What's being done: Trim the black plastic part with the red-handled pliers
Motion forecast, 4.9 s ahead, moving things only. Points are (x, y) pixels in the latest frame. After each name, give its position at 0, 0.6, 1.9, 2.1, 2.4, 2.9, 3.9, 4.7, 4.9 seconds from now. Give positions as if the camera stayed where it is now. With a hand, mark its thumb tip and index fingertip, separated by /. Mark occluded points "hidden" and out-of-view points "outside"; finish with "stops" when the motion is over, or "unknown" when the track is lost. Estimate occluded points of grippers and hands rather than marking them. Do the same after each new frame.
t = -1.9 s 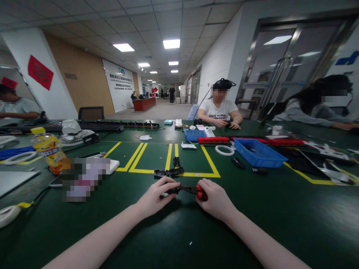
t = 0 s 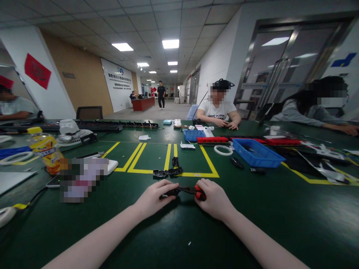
black plastic part: (171, 192) (171, 191) (169, 197) (170, 197) (170, 197) (171, 197) (174, 204) stops
left hand: (173, 196)/(180, 184) (173, 195)/(179, 185) (173, 211)/(176, 178) (174, 212)/(177, 178) (174, 213)/(175, 175) (176, 212)/(175, 176) (177, 218)/(181, 190) stops

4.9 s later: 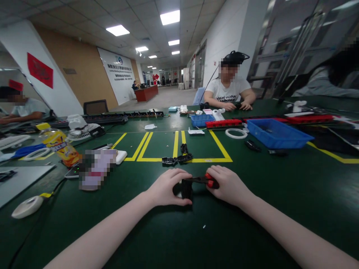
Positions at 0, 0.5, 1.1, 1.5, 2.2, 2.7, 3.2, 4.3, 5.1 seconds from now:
left hand: (190, 204)/(193, 177) (190, 206)/(191, 178) (190, 206)/(191, 177) (191, 204)/(193, 176) (190, 204)/(192, 177) (190, 202)/(193, 172) (190, 202)/(198, 174) (190, 202)/(194, 170) (188, 194)/(188, 165)

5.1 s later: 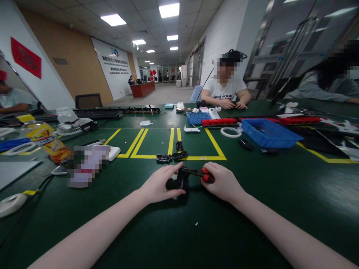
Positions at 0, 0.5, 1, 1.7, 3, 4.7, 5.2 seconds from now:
red-handled pliers: (204, 175) (204, 175) (200, 181) (201, 181) (200, 179) hidden (219, 183)
black plastic part: (182, 181) (177, 173) (175, 182) (176, 184) (176, 182) (181, 182) (180, 184)
left hand: (182, 191)/(183, 162) (176, 180)/(180, 163) (182, 191)/(187, 175) (183, 193)/(187, 173) (183, 192)/(186, 172) (185, 188)/(187, 176) (182, 190)/(187, 181)

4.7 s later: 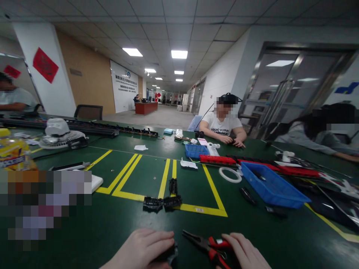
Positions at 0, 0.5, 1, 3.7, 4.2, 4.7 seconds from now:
red-handled pliers: hidden (216, 259) outside outside stops
black plastic part: (167, 254) (165, 255) outside (165, 268) stops
left hand: (172, 266)/(176, 244) (166, 266)/(175, 251) outside/(179, 265) stops

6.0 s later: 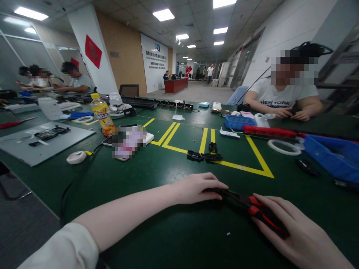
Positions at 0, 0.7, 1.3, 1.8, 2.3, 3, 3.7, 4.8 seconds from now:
red-handled pliers: (252, 206) (257, 209) (260, 216) (264, 219) (256, 211) (265, 211) (265, 212) (257, 214)
black plastic part: (215, 193) (218, 193) (218, 199) (220, 203) (214, 194) (213, 196) (219, 201) (227, 210)
left hand: (219, 199)/(229, 189) (220, 200)/(231, 187) (220, 205)/(230, 198) (222, 209)/(229, 203) (223, 205)/(224, 193) (220, 212)/(226, 181) (220, 230)/(231, 177) (243, 243)/(230, 177)
right hand: (258, 221)/(252, 195) (258, 222)/(255, 200) (262, 228)/(258, 205) (267, 231)/(262, 208) (259, 221)/(257, 201) (267, 221)/(267, 198) (266, 222)/(266, 200) (262, 224)/(259, 201)

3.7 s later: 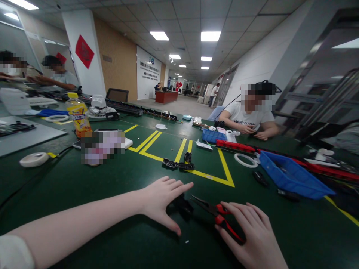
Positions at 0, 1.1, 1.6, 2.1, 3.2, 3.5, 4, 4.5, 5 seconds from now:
red-handled pliers: (219, 214) (214, 217) (215, 218) (216, 218) (227, 223) (234, 220) (235, 222) (225, 222) (224, 222)
black plastic part: (182, 205) (188, 214) (186, 210) (186, 212) (191, 213) (192, 217) (195, 216) (187, 204) (186, 200)
left hand: (179, 233)/(195, 182) (196, 245)/(195, 183) (182, 208)/(192, 180) (186, 212)/(194, 187) (187, 226)/(198, 198) (187, 226)/(188, 210) (197, 225)/(194, 211) (186, 206)/(187, 203) (185, 204)/(188, 200)
right hand: (220, 224)/(221, 203) (217, 226)/(217, 205) (218, 227)/(217, 204) (219, 227)/(218, 205) (231, 236)/(230, 211) (238, 233)/(238, 208) (238, 234)/(239, 209) (227, 231)/(225, 210) (225, 231)/(223, 212)

